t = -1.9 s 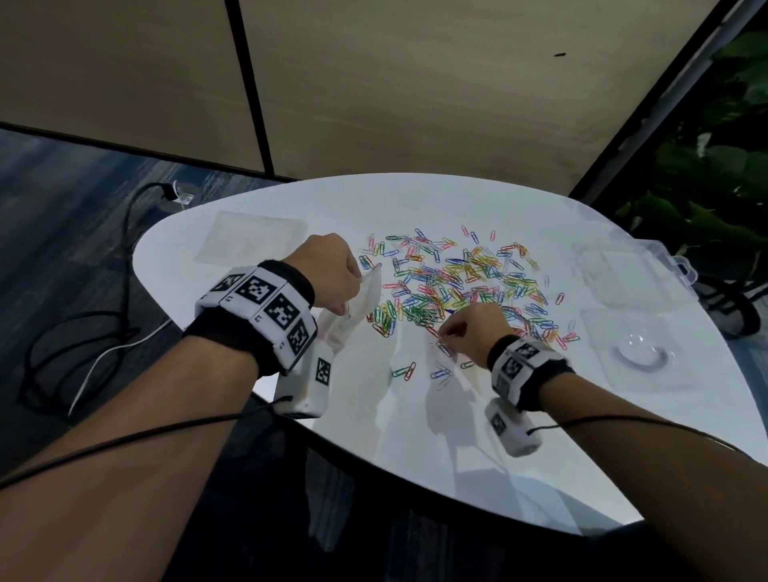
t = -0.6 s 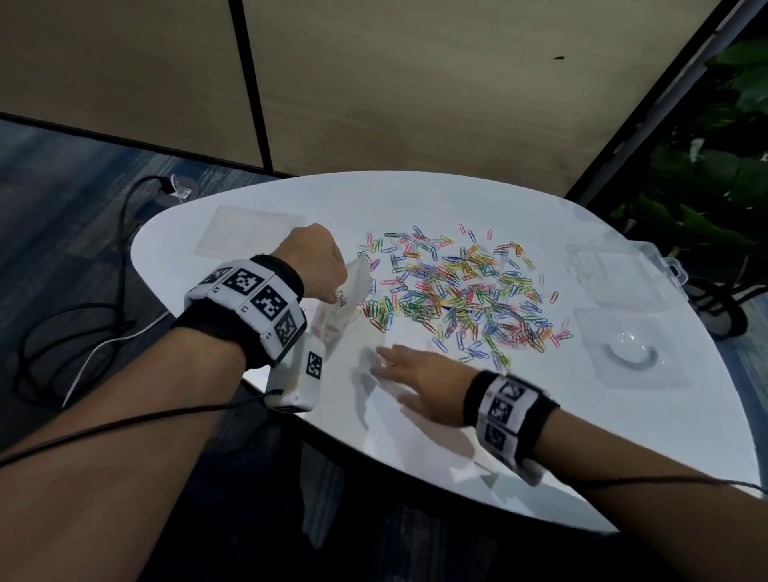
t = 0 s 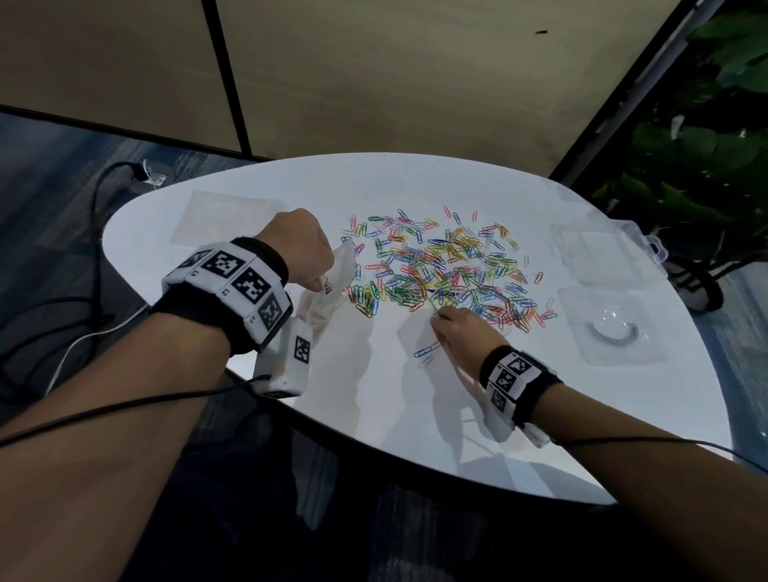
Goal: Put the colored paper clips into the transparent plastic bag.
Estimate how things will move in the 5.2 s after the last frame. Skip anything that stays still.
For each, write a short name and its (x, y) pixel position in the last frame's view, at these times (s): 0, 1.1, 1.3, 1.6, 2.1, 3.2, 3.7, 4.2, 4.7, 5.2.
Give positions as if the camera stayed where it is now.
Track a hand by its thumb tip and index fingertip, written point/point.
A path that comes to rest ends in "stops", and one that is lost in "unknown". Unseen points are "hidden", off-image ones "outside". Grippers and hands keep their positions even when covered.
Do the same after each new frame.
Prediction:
transparent plastic bag: (330, 288) (347, 292) (345, 289) (344, 289) (340, 287) (337, 299) (342, 288) (345, 292) (336, 304) (344, 289)
left hand: (313, 261)/(336, 263) (335, 258)/(356, 259) (334, 257)/(355, 259) (331, 260)/(353, 264) (329, 258)/(351, 260) (336, 255)/(355, 258) (329, 256)/(350, 257) (331, 256)/(352, 260) (335, 262)/(358, 269) (327, 256)/(346, 261)
right hand: (449, 337)/(439, 335) (415, 269)/(414, 259) (476, 364)/(493, 307) (435, 365)/(454, 307) (443, 304)/(440, 310) (382, 261)/(366, 262) (408, 298)/(399, 302) (428, 244)/(425, 243) (361, 280)/(355, 270) (385, 287)/(376, 280)

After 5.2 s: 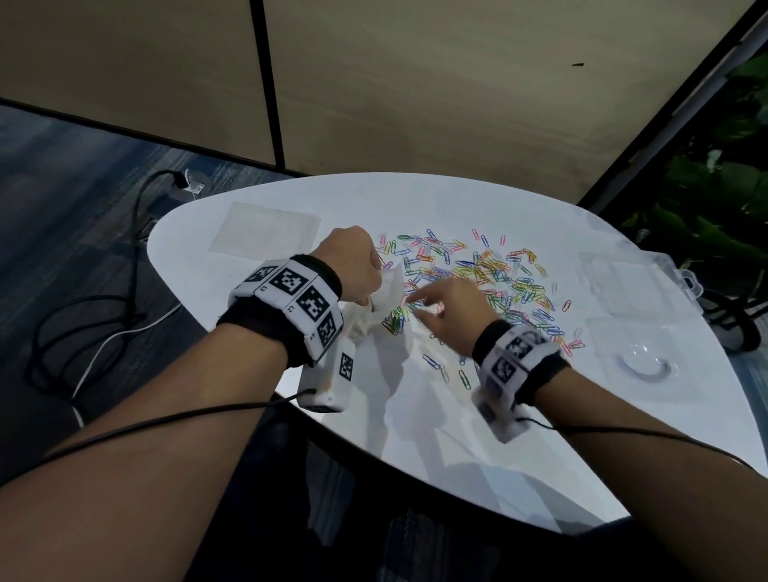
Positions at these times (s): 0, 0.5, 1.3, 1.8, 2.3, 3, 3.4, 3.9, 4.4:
transparent plastic bag: (377, 306) (379, 309) (387, 314) (378, 321) (380, 322) (389, 306) (399, 310) (407, 316) (390, 324)
left hand: (363, 273)/(379, 278) (373, 280)/(385, 281) (385, 278)/(400, 283) (385, 282)/(401, 292) (385, 284)/(405, 294) (380, 281)/(392, 281) (395, 278)/(405, 284) (404, 280)/(418, 295) (394, 281)/(414, 290)
right hand: (416, 306)/(406, 298) (479, 351)/(473, 318) (466, 285)/(466, 278) (394, 300)/(384, 291) (399, 298)/(393, 307) (479, 391)/(462, 353) (494, 351)/(486, 348) (484, 291)/(480, 284) (410, 301)/(402, 293)

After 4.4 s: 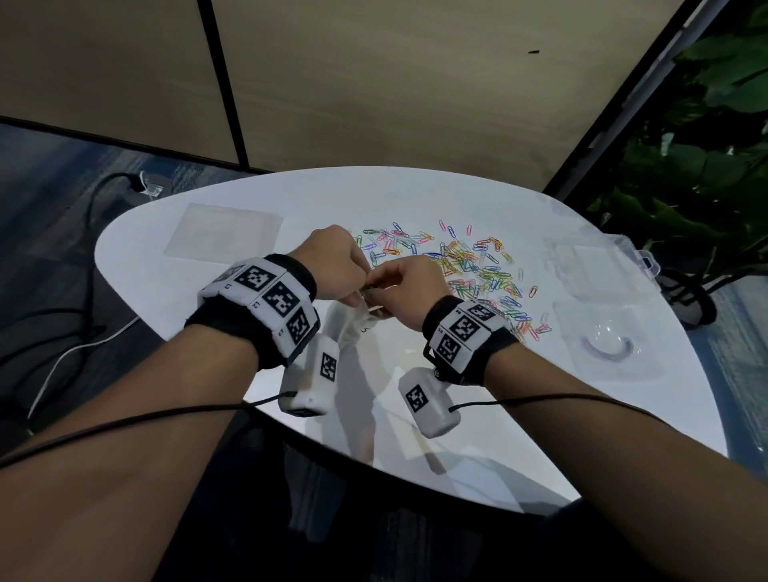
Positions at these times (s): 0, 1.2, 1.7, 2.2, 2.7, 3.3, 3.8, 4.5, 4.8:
transparent plastic bag: (352, 322) (422, 341) (449, 335) (458, 327) (442, 322) (432, 325) (431, 330) (427, 319) (424, 318)
colored paper clips: (462, 266) (462, 266) (462, 266) (462, 266) (486, 267) (475, 266) (486, 258) stops
left hand: (353, 277)/(374, 286) (414, 296)/(432, 307) (452, 295)/(461, 305) (452, 286)/(464, 290) (434, 282)/(447, 289) (419, 281)/(438, 292) (425, 279)/(434, 293) (416, 272)/(426, 287) (417, 272)/(425, 285)
right hand: (372, 297)/(363, 289) (518, 343)/(512, 348) (509, 282)/(504, 284) (500, 292)/(491, 286) (479, 323)/(504, 300) (498, 296)/(499, 305) (459, 264)/(450, 263) (473, 273)/(464, 267) (520, 341)/(537, 327)

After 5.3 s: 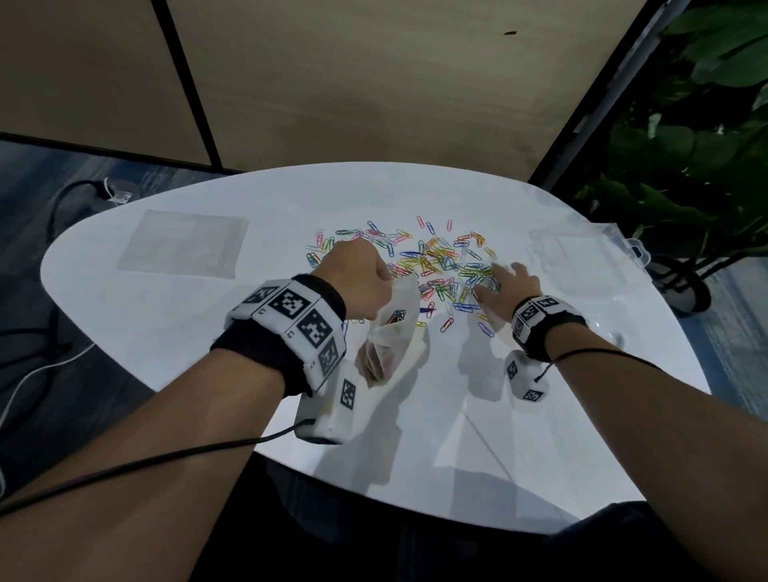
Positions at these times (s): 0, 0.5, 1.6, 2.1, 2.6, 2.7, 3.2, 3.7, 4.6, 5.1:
transparent plastic bag: (391, 328) (394, 330) (387, 328) (387, 329) (387, 331) (387, 331) (385, 337) (380, 337) (373, 323) (374, 321)
colored paper clips: (434, 269) (438, 268) (404, 251) (432, 264) (427, 267) (428, 266) (416, 249) (416, 249) (418, 263) (419, 266)
left hand: (375, 279)/(389, 296) (373, 283)/(384, 298) (374, 279)/(386, 293) (380, 283)/(389, 294) (376, 288)/(386, 294) (374, 289)/(386, 295) (380, 284)/(386, 298) (372, 283)/(390, 297) (350, 277)/(368, 277) (357, 279)/(373, 278)
right hand: (478, 287)/(496, 265) (480, 286)/(482, 286) (423, 280)/(407, 278) (466, 321)/(481, 283) (468, 300)/(464, 306) (458, 294)/(462, 297) (396, 289)/(393, 290) (400, 294)/(392, 309) (416, 302)/(430, 267) (444, 294)/(440, 289)

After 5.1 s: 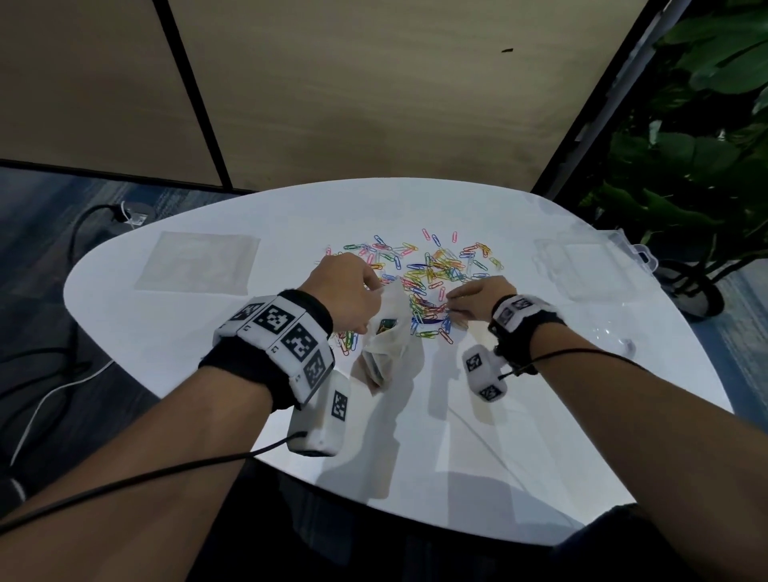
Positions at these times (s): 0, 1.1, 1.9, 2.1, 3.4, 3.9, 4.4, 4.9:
transparent plastic bag: (384, 334) (341, 309) (280, 314) (285, 312) (271, 309) (275, 312) (279, 312) (255, 310)
colored paper clips: (426, 278) (420, 285) (390, 286) (372, 289) (388, 283) (385, 279) (348, 298) (348, 298)
left hand: (366, 292)/(381, 291) (317, 261)/(334, 273) (255, 269)/(277, 278) (261, 269)/(281, 279) (241, 269)/(259, 272) (244, 271)/(264, 276) (252, 272)/(274, 278) (214, 271)/(238, 276)
right hand: (452, 305)/(448, 300) (433, 342)/(452, 297) (415, 301)/(420, 304) (381, 252)/(379, 254) (377, 349)/(407, 290) (389, 306)/(381, 308) (304, 256)/(298, 248) (313, 264)/(294, 268)

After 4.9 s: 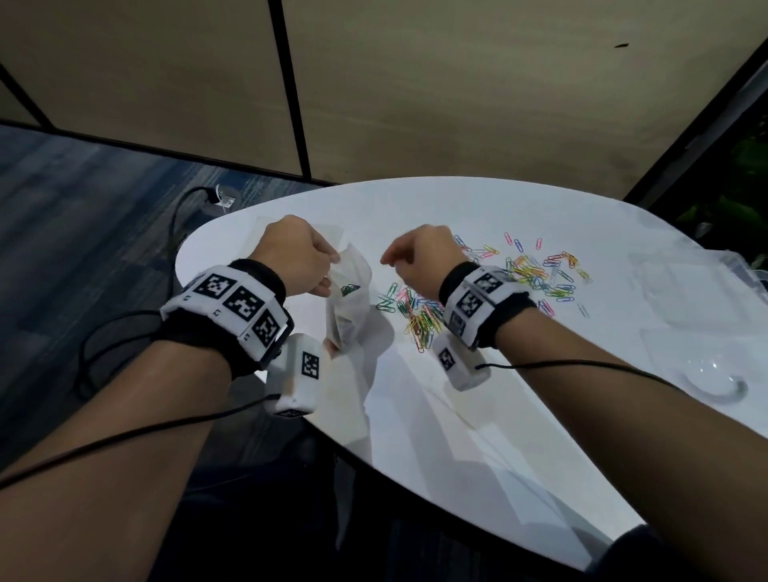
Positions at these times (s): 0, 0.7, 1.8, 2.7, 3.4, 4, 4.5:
transparent plastic bag: (347, 298) (355, 297) (354, 317) (360, 299) (373, 300) (387, 305) (388, 296)
colored paper clips: (486, 282) (488, 279) (495, 277) (495, 277) (487, 279) (517, 270) (517, 270)
left hand: (315, 257)/(335, 264) (332, 259)/(352, 266) (352, 267)/(371, 274) (333, 257)/(353, 261) (351, 259)/(370, 265) (377, 267)/(391, 275) (373, 263)/(385, 264)
right hand: (404, 259)/(384, 260) (452, 331)/(444, 326) (374, 285)/(367, 289) (407, 376)/(387, 345) (496, 309)/(486, 313) (414, 263)/(414, 261) (472, 279)/(475, 263)

